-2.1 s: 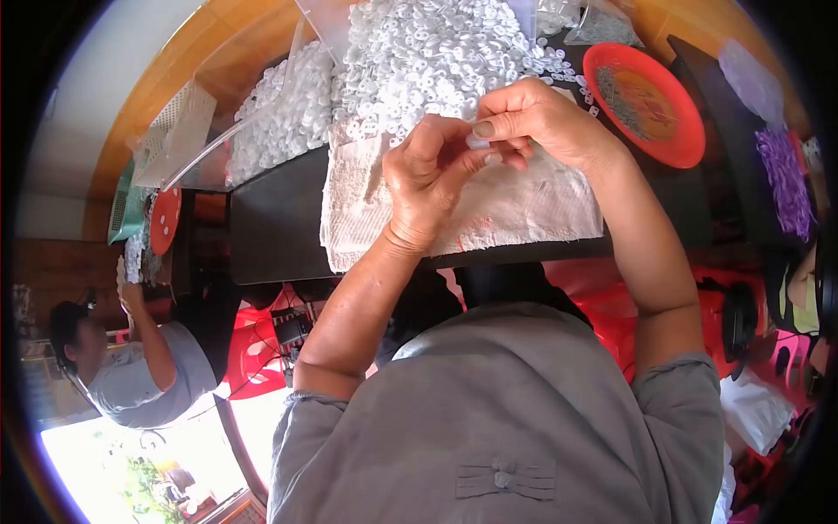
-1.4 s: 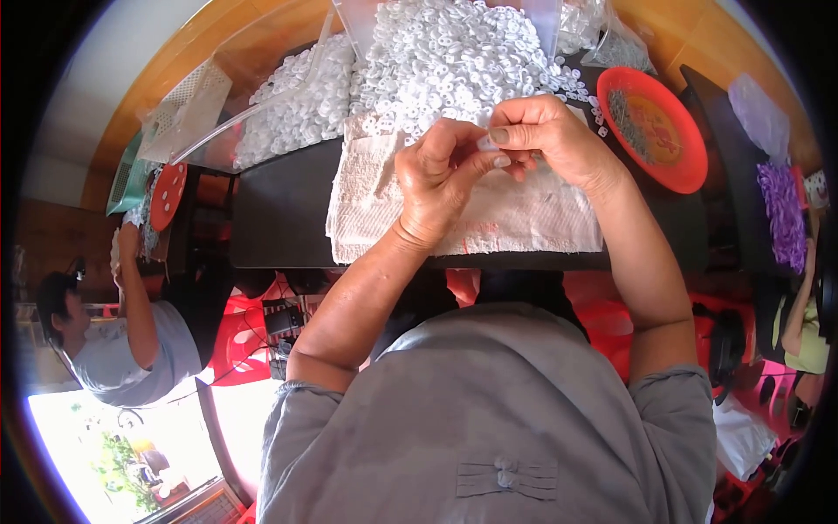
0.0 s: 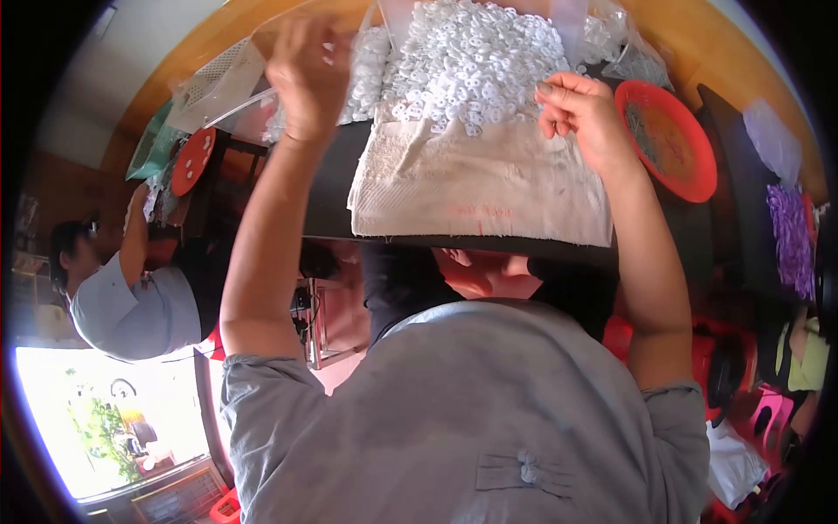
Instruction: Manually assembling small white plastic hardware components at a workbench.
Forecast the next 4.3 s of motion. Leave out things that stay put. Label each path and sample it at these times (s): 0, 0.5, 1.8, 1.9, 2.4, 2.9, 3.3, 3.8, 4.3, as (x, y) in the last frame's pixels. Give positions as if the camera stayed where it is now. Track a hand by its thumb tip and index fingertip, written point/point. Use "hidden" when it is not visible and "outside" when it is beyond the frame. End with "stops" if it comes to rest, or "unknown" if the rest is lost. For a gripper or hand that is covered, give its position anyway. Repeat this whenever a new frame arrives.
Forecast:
left hand: (340, 31)/(340, 21) (486, 134)/(480, 113) (507, 100)/(508, 101) (504, 99)/(507, 101) (510, 121)/(509, 106) (471, 111)/(469, 104) (465, 142)/(463, 138) (466, 137)/(469, 130) (508, 119)/(505, 111)
right hand: (541, 87)/(540, 101) (533, 94)/(537, 109) (528, 104)/(530, 109) (526, 103)/(529, 112) (519, 109)/(522, 124) (522, 102)/(519, 105) (495, 97)/(492, 98) (500, 108)/(501, 107) (515, 100)/(518, 96)

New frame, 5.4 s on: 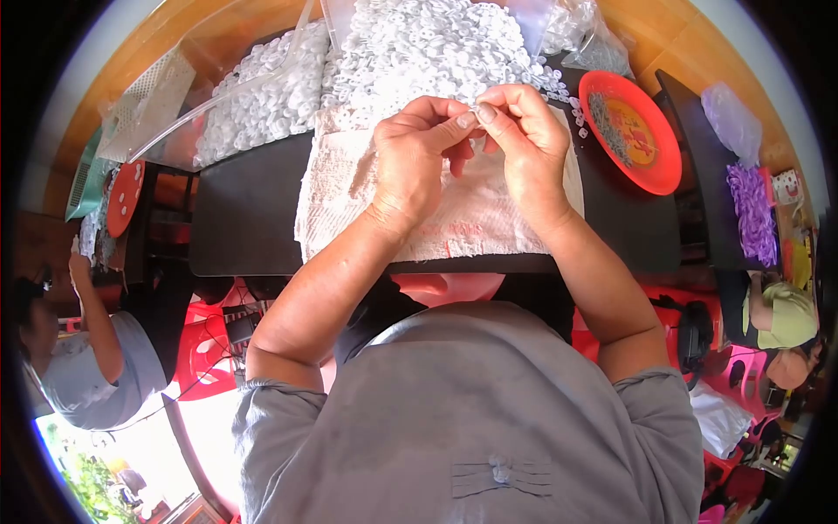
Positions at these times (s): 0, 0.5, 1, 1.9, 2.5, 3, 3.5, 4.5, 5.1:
left hand: (466, 113)/(469, 115) (458, 113)/(461, 112) (457, 123)/(458, 123) (463, 121)/(462, 127) (462, 122)/(463, 132) (460, 116)/(458, 123) (463, 119)/(463, 128) (466, 123)/(465, 131) (457, 120)/(457, 127)
right hand: (485, 107)/(488, 104) (482, 112)/(481, 108) (472, 120)/(470, 122) (481, 115)/(478, 117) (472, 123)/(473, 125) (483, 109)/(479, 109) (481, 114)/(484, 116) (483, 120)/(481, 119) (472, 122)/(464, 123)

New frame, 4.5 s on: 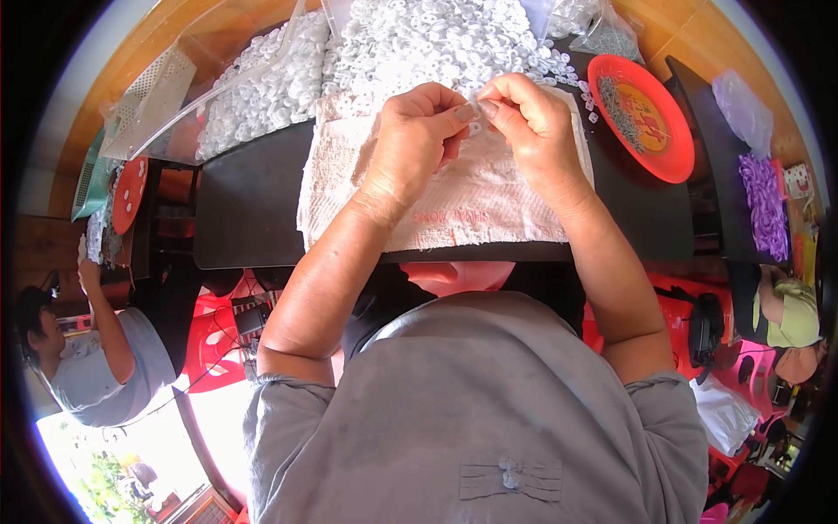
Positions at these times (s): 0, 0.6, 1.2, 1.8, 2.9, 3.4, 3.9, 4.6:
small white plastic piece: (473, 107) (466, 103) (445, 87) (455, 92) (474, 100) (479, 96) (488, 112) (497, 117)
small white plastic cover: (474, 128) (474, 128) hidden hidden (493, 89) (492, 92) (492, 104) (498, 114)
left hand: (471, 106)/(470, 114) (462, 103)/(463, 110) (441, 82)/(444, 91) (452, 93)/(454, 96) (470, 97)/(474, 105) (479, 96)/(478, 101) (486, 111)/(482, 116) (505, 135)/(499, 99)
right hand: (488, 103)/(487, 102) (477, 105)/(469, 105) (480, 121)/(490, 118) (508, 119)/(517, 113) (499, 86)/(493, 86) (499, 85)/(490, 91) (499, 94)/(493, 106) (507, 98)/(502, 122)

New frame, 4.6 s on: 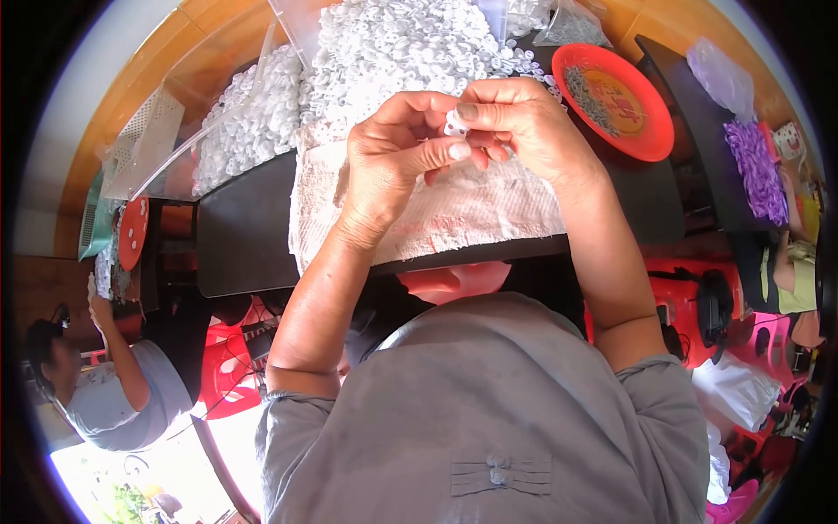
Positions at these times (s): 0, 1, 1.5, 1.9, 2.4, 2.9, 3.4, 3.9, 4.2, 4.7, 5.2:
small white plastic piece: (454, 124) hidden hidden (474, 133) (477, 145) hidden hidden hidden hidden hidden hidden
small white plastic cover: (454, 122) hidden hidden (474, 133) (477, 145) hidden hidden hidden hidden hidden hidden
left hand: (464, 141)/(454, 107) (413, 92)/(413, 98) (416, 96)/(419, 103) (470, 146)/(472, 125) (478, 164)/(470, 143) (257, 73)/(244, 58) (449, 179)/(457, 192) (398, 137)/(391, 136) (397, 142)/(391, 134) (430, 130)/(425, 130) (435, 118)/(437, 123)
right hand: (459, 105)/(461, 129) (458, 134)/(466, 132) (468, 137)/(467, 133) (479, 125)/(494, 145) (490, 134)/(491, 151) (525, 166)/(522, 158) (471, 182)/(477, 176) (426, 122)/(430, 121) (436, 128)/(440, 127) (443, 104)/(445, 104) (450, 98)/(451, 97)

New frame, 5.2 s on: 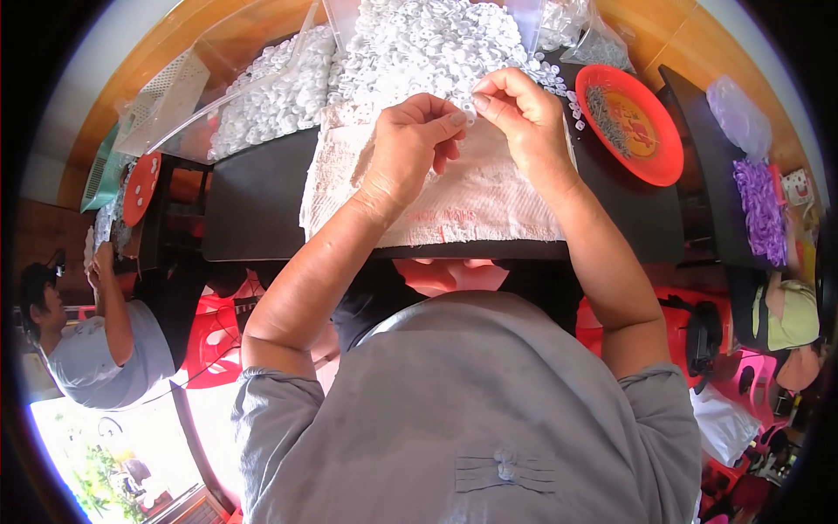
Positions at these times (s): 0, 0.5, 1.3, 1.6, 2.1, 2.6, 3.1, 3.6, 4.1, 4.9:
small white plastic piece: (469, 117) (470, 118) (461, 115) (460, 120) (455, 121) (464, 110) (462, 119) (462, 125) (453, 124) (420, 104)
left hand: (461, 115)/(462, 121) (457, 112)/(463, 123) (451, 110)/(454, 117) (453, 115)/(456, 119) (448, 115)/(451, 118) (448, 110)/(462, 124) (453, 115)/(457, 124) (454, 119)/(457, 127) (449, 123)/(453, 129) (417, 103)/(422, 107)
right hand: (478, 98)/(479, 98) (476, 99)/(478, 96) (475, 107)/(478, 106) (475, 114)/(479, 111) (473, 121)/(468, 117) (483, 106)/(481, 102) (476, 116)/(476, 111) (472, 119)/(474, 119) (463, 123)/(461, 128) (449, 89)/(437, 87)

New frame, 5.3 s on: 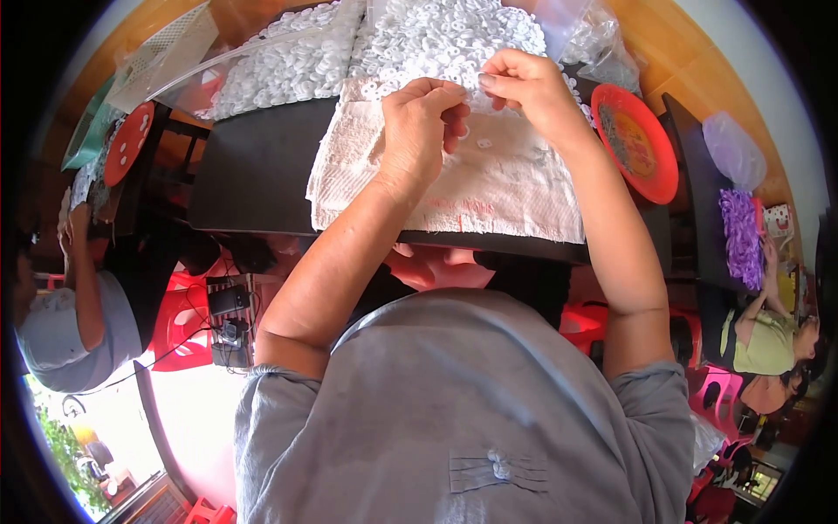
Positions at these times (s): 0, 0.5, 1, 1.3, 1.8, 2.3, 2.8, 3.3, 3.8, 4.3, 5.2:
small white plastic piece: (467, 94) (479, 102) (483, 105) (490, 107) (480, 109) (481, 104) hidden hidden hidden (514, 133) hidden
small white plastic cover: (479, 83) (488, 97) (484, 103) (491, 106) (480, 107) (481, 103) hidden hidden hidden (514, 133) hidden
left hand: (456, 91)/(462, 95) (469, 98)/(472, 102) (473, 102)/(476, 106) (481, 100)/(481, 106) (472, 105)/(474, 113) (473, 101)/(476, 110) (463, 94)/(465, 100) (470, 102)/(474, 106) (475, 103)/(478, 107) (518, 147)/(519, 123) (444, 91)/(447, 84)
right hand: (483, 83)/(481, 82) (495, 94)/(490, 99) (496, 101)/(489, 106) (501, 99)/(496, 106) (485, 102)/(484, 112) (487, 97)/(486, 109) (498, 127)/(508, 127) (503, 142)/(508, 141) (501, 147)/(495, 140) (520, 127)/(522, 146) (523, 175)/(522, 170)

